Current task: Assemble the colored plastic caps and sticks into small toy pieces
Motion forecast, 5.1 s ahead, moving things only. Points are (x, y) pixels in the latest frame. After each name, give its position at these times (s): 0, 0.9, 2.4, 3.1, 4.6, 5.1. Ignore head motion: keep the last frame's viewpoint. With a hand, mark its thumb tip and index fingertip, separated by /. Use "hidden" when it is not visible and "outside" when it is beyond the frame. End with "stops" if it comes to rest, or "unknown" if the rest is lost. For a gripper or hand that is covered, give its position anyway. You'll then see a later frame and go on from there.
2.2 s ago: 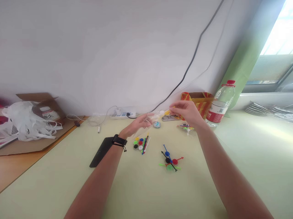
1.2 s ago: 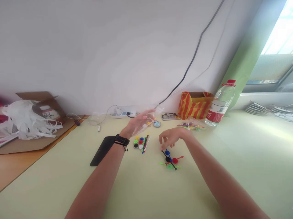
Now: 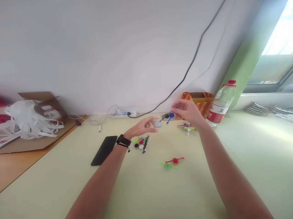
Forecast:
clear plastic zip bag: (150, 125) (154, 124) (166, 130) (166, 130) (157, 132) (159, 131)
assembled blue and black spinners: (169, 116) (159, 120) (169, 133) (163, 131) hidden (157, 131)
assembled red and green spinners: (172, 164) (172, 164) (172, 164) (172, 164) (166, 143) (163, 119)
left hand: (158, 130)/(160, 122) (160, 127)/(162, 117) (162, 135)/(162, 133) (170, 133)/(171, 129) (163, 137)/(162, 130) (166, 137)/(164, 130)
right hand: (171, 109)/(173, 109) (160, 116)/(161, 116) (169, 122)/(168, 120) (169, 116)/(169, 118) (166, 143)/(166, 140) (163, 118)/(164, 118)

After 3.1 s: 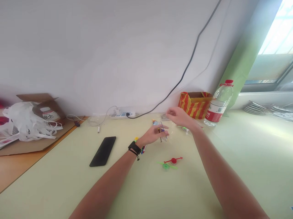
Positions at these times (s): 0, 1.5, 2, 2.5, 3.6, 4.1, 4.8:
clear plastic zip bag: (165, 130) (156, 132) (158, 132) (160, 131) (157, 126) (156, 127) (157, 124)
assembled blue and black spinners: (162, 131) hidden (156, 132) hidden (155, 128) (154, 130) (154, 127)
assembled red and green spinners: (170, 164) (164, 143) (161, 119) (161, 132) (158, 128) (157, 128) (158, 126)
left hand: (169, 133)/(169, 129) (162, 137)/(161, 130) (164, 137)/(163, 130) unknown
right hand: (167, 116)/(168, 118) (164, 143)/(164, 140) (161, 118)/(162, 118) (164, 126)/(165, 127) (166, 118)/(163, 119) (166, 118)/(165, 120) (160, 119)/(160, 117)

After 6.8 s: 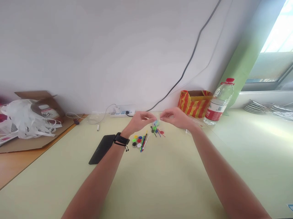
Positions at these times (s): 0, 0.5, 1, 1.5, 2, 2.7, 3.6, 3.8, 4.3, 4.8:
clear plastic zip bag: (157, 128) (163, 128) (158, 129) (156, 127) (156, 125) (155, 124) (156, 124) (156, 124) (162, 134) (173, 132)
assembled yellow spinner: hidden hidden hidden (157, 133) (157, 131) (156, 129) hidden hidden (160, 138) hidden
assembled blue and black spinners: (154, 130) (162, 130) (156, 131) (154, 130) (154, 126) (154, 126) (154, 125) (153, 125) (157, 134) (168, 133)
assembled red and green spinners: (158, 130) (165, 130) (158, 132) (158, 129) (157, 126) (157, 125) (157, 124) (157, 125) (162, 134) (172, 133)
left hand: (156, 119)/(155, 119) (157, 124)/(158, 113) (157, 121)/(156, 122) (152, 117)/(153, 116) (152, 116)/(151, 111) (153, 117)/(152, 113) (154, 115)/(153, 115) (156, 117)/(155, 113) (158, 125)/(157, 124) (143, 128)/(140, 126)
right hand: (161, 119)/(161, 120) (163, 119)/(163, 122) (159, 121)/(160, 120) (164, 116)/(163, 116) (162, 116)/(162, 114) (163, 114)/(162, 114) (163, 113)/(162, 114) (162, 114)/(160, 110) (160, 123)/(163, 127) unknown

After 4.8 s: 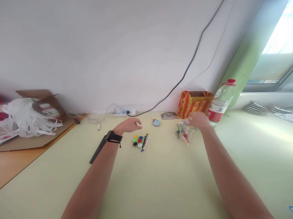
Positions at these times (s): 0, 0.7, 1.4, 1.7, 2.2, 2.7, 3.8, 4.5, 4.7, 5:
clear plastic zip bag: (175, 133) (184, 132) stops
assembled blue and black spinners: (169, 133) (180, 132) hidden hidden hidden hidden hidden hidden hidden hidden
assembled red and green spinners: (173, 133) (183, 133) stops
blue plastic cap: (141, 137) (149, 140) (157, 143) (158, 144) (156, 147) (153, 143) (155, 148) (159, 148) (158, 146) (157, 145)
yellow plastic cap: (136, 137) (146, 135) (150, 137) (152, 138) (156, 140) stops
red plastic cap: (140, 141) (147, 143) (153, 146) (154, 147) (152, 147) hidden hidden hidden hidden hidden
black plastic cap: (135, 144) hidden hidden hidden (148, 152) (142, 147) stops
white plastic cap: (140, 145) (142, 147) (150, 151) (150, 152) hidden hidden hidden hidden hidden hidden
blue arrow stick: (143, 144) (150, 146) (165, 146) (165, 148) (164, 146) (163, 146) (156, 149) (161, 148) (159, 146) (159, 145)
red arrow stick: (144, 142) (154, 148) (165, 148) (166, 151) (165, 154) stops
black arrow stick: (145, 141) (155, 144) (170, 146) (171, 148) (173, 152) stops
green arrow stick: hidden (150, 141) (163, 144) stops
left hand: (144, 128)/(141, 126) (151, 138)/(149, 136) (152, 155)/(159, 139) (156, 154)/(159, 141) (156, 150)/(159, 146) (154, 144)/(153, 143) (160, 151)/(159, 149) (159, 150)/(158, 146) stops

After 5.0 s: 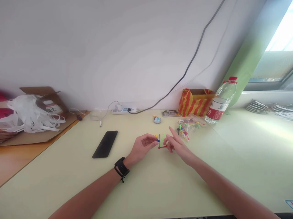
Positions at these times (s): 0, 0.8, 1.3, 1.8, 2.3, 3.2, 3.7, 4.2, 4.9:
blue plastic cap: (158, 141) (161, 143) (174, 128) (171, 138) stops
yellow plastic cap: (157, 136) (157, 136) (157, 136) (156, 137) (155, 143) (157, 140) (158, 142) (159, 145) (160, 142)
blue arrow stick: (159, 141) (163, 143) (174, 127) (170, 138) stops
yellow arrow stick: (173, 145) (173, 145) (173, 145) (173, 145) (173, 146) (172, 136) (156, 144) (159, 146) (161, 145)
left hand: (159, 144)/(157, 141) (160, 148)/(159, 140) (152, 144)/(156, 134) (154, 144)/(158, 138) (156, 144)/(157, 144) (160, 145)/(159, 139) (161, 147)/(162, 142) (162, 149)/(161, 147) (158, 145)/(157, 141)
right hand: (168, 135)/(165, 143) (163, 141)/(164, 144) (176, 130)/(174, 130) (172, 138)/(172, 139) (177, 147)/(176, 149) (171, 135)/(171, 138) (163, 143)/(161, 142) (162, 145)/(162, 144) (166, 140)/(162, 133)

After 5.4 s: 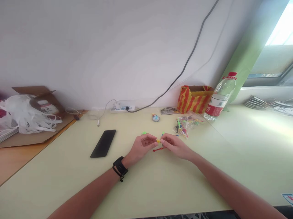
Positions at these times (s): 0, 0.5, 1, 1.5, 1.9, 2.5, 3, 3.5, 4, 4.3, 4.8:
yellow plastic cap: (158, 141) (169, 132) (173, 139) (172, 137) (172, 137) (172, 138) (172, 139) (172, 139) (172, 137) hidden hidden
red plastic cap: hidden (146, 137) (146, 137) (146, 137) (146, 137) (146, 137) (146, 137) (146, 137) (146, 137) (150, 139) (152, 138)
yellow arrow stick: (159, 141) (169, 131) (172, 139) (172, 136) (173, 137) (173, 138) (173, 139) (173, 140) (170, 136) stops
green arrow stick: (161, 138) (161, 138) (158, 142) (145, 136) (138, 132) (141, 133) (143, 134) (147, 133) (148, 132) stops
left hand: (158, 145)/(157, 141) (160, 151)/(161, 137) (155, 146)/(158, 147) (151, 140)/(152, 141) (142, 132)/(143, 132) (144, 133)/(146, 133) (145, 134)/(146, 136) (145, 135)/(146, 138) (148, 138)/(149, 138) (152, 140)/(151, 138) (156, 142)/(156, 137)
right hand: (161, 141)/(163, 146) (169, 133)/(174, 139) (175, 140)/(178, 144) (174, 137)/(173, 138) (171, 138)/(171, 139) (170, 140)/(171, 142) (170, 140)/(171, 142) (170, 141)/(170, 143) (163, 150)/(161, 152) (164, 149)/(162, 152) (164, 148)/(164, 152)

